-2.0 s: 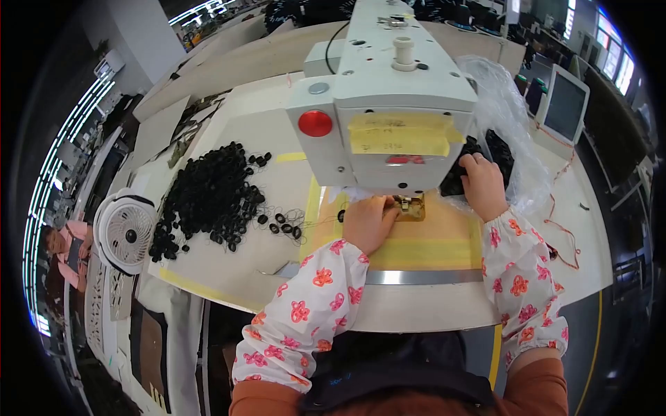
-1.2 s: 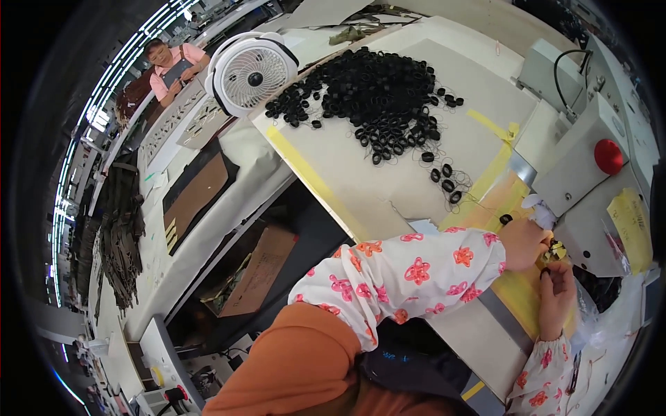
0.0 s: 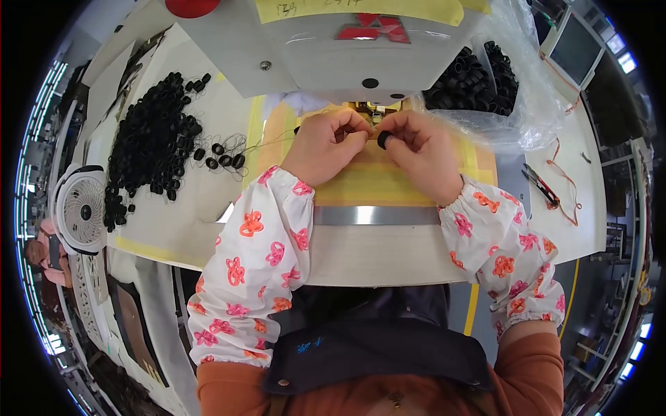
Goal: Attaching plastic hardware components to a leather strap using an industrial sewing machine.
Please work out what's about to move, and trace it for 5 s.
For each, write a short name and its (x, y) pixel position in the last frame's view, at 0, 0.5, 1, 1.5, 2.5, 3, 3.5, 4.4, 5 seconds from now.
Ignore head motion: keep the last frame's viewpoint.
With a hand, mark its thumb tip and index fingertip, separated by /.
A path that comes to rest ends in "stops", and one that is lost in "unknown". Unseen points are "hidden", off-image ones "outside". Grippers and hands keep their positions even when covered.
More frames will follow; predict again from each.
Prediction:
small black strap loop: (384, 139) (387, 131) (379, 128) (377, 125) (373, 120) (371, 121) (374, 119) (365, 118) (324, 122)
left hand: (361, 136)/(365, 134) (376, 136)/(373, 130) (365, 133)/(369, 127) (386, 137)/(379, 132) (368, 124)/(359, 121) (361, 122)/(351, 120) (361, 123)/(347, 122) (352, 125)/(344, 123) (373, 143)/(376, 140)
right hand: (384, 143)/(379, 126) (387, 141)/(385, 123) (380, 139)/(384, 125) (392, 145)/(382, 128) (390, 122)/(393, 120) (390, 120)/(393, 118) (392, 120)/(399, 117) (380, 120)/(392, 117) (364, 207)/(364, 196)

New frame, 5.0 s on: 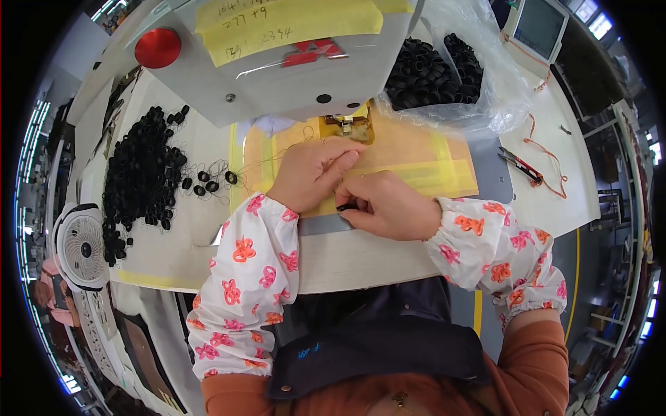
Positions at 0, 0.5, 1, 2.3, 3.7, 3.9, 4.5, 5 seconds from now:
small black strap loop: (276, 153) (222, 180) stops
small black strap loop: (347, 207) (344, 143) (349, 128) (352, 127) hidden hidden hidden hidden
small black strap loop: hidden hidden hidden hidden (392, 97) (373, 118) (369, 134) (365, 147)
left hand: (348, 151)/(351, 148) (341, 150)/(338, 139) (340, 134)/(329, 139) (342, 133)/(326, 137) (318, 140)/(312, 125) (335, 133)/(319, 121) (337, 132)/(330, 136) (344, 154)/(345, 142)
right hand: (348, 213)/(346, 203) (351, 142)/(357, 138) (360, 129)/(365, 125) (363, 126)/(369, 124) (404, 90)/(392, 85) (380, 123)/(367, 113) (372, 141)/(366, 131) (369, 144)/(363, 135)

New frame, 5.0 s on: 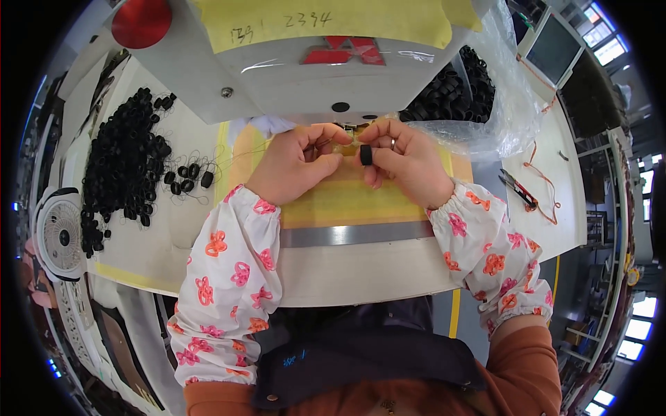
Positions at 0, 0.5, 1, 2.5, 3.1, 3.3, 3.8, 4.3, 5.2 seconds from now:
small black strap loop: (365, 155) (339, 148) hidden (348, 129) (350, 128) (348, 128) (343, 126) (355, 133) (272, 148)
left hand: (342, 160)/(343, 147) (350, 155)/(343, 143) (351, 159)/(348, 152) (341, 131)/(333, 131) (337, 132)/(323, 133) (333, 135)/(319, 136) (335, 131)/(323, 133) (339, 140)/(332, 138) (356, 142)/(353, 137)
right hand: (370, 153)/(363, 142) (360, 164)/(358, 153) (359, 167)/(352, 149) (362, 130)/(368, 129) (362, 130)/(374, 128) (360, 131)/(375, 131) (358, 129)/(373, 129) (366, 133)/(377, 132) (373, 131)/(369, 132)

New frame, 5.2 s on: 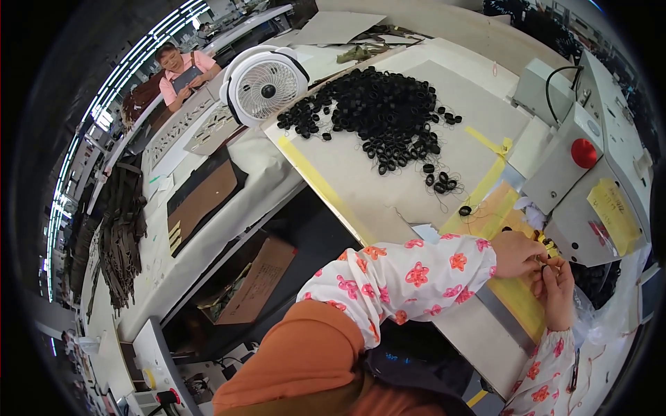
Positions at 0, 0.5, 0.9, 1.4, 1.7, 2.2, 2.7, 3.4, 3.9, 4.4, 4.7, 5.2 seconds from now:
small black strap loop: (507, 230) (507, 230) hidden hidden hidden hidden hidden hidden (467, 180) stops
small black strap loop: (544, 267) (538, 255) (544, 257) (544, 256) (546, 256) (542, 256) (543, 255) (512, 237) (514, 215) (514, 215) (514, 215) hidden
bunch of threaded black loops: (441, 181) (441, 181) (441, 181) (441, 181) (441, 181) (441, 181) (441, 181) (441, 181) (429, 143) hidden hidden hidden
left hand: (537, 264)/(536, 259) (527, 257)/(526, 249) (531, 254)/(522, 248) (531, 252)/(523, 247) (532, 250)/(524, 245) (533, 252)/(524, 243) (531, 248)/(521, 243) (505, 231)/(493, 225) (450, 168)/(455, 160) (449, 176)/(457, 164) (517, 245)/(523, 230) (516, 242)/(511, 238)
right hand: (547, 266)/(545, 264) (534, 264)/(543, 261) (543, 263)/(547, 265) (544, 262)/(547, 263) (545, 263)/(549, 264) (542, 263)/(546, 267) (542, 260)/(545, 264) (536, 267)/(545, 269) (555, 287)/(557, 293) (566, 276)/(570, 276) (586, 261)/(588, 251) (551, 265)/(554, 259)

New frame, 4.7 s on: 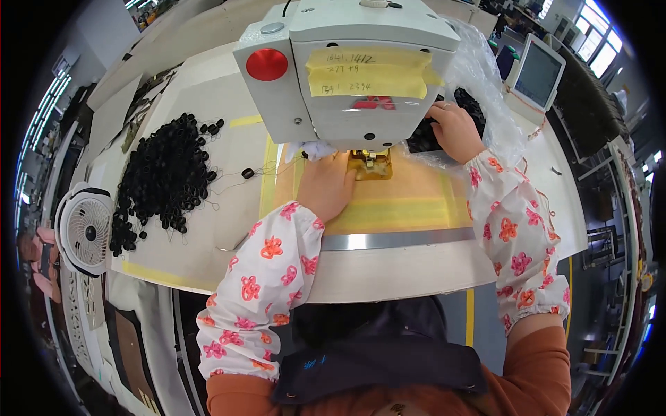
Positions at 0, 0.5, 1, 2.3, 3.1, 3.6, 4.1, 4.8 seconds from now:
small black strap loop: hidden (386, 158) (391, 162) hidden hidden (375, 167) (379, 162) (377, 161)
left hand: (351, 172)/(346, 156) (350, 171)/(343, 171) (383, 180)/(380, 172) (388, 182)/(379, 181) (387, 176)/(381, 175) (374, 176)/(369, 168) (373, 169)/(364, 166) (369, 163)/(362, 165)
right hand: (436, 121)/(429, 113) (398, 157)/(396, 151) (398, 163)/(396, 159) (395, 183)/(389, 171) (395, 178)/(393, 170) (389, 172)/(392, 165) (389, 164)/(393, 160) (389, 162)/(391, 158)

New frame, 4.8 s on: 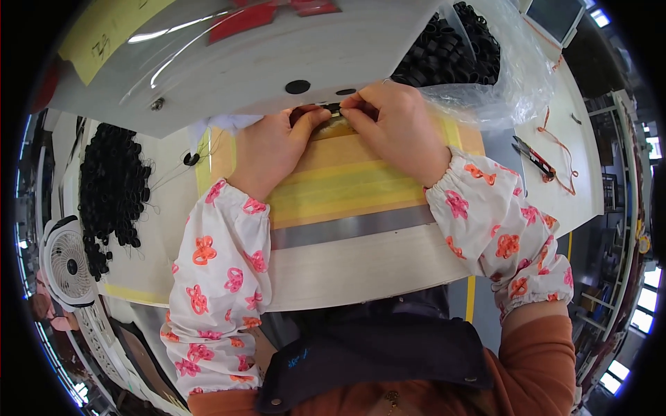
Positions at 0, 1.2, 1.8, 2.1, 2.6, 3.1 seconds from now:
small black strap loop: hidden hidden hidden (363, 107) (360, 113) (334, 120)
left hand: (322, 113)/(316, 114) (322, 108)/(310, 111) (342, 143)/(344, 140) (350, 138)/(352, 137) (340, 128)/(338, 117) (329, 128)/(320, 119)
right hand: (351, 109)/(353, 102) (349, 102)/(358, 98) (363, 102)/(368, 99) (366, 114)/(367, 108) (364, 122)/(363, 115) (345, 119)/(356, 115)

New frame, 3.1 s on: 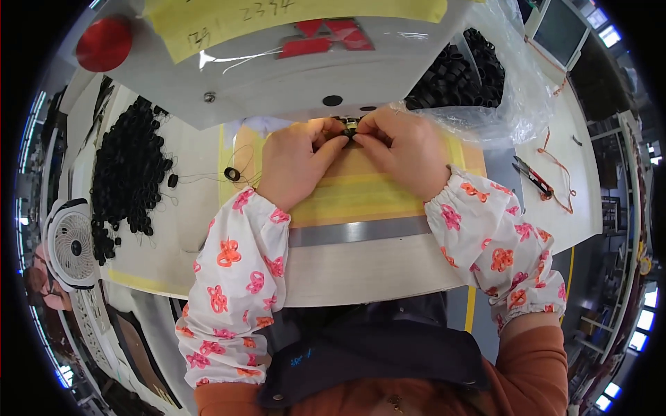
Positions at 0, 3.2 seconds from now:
left hand: (345, 142)/(337, 132) (328, 133)/(322, 112)
right hand: (360, 135)/(371, 132) (428, 73)/(436, 67)

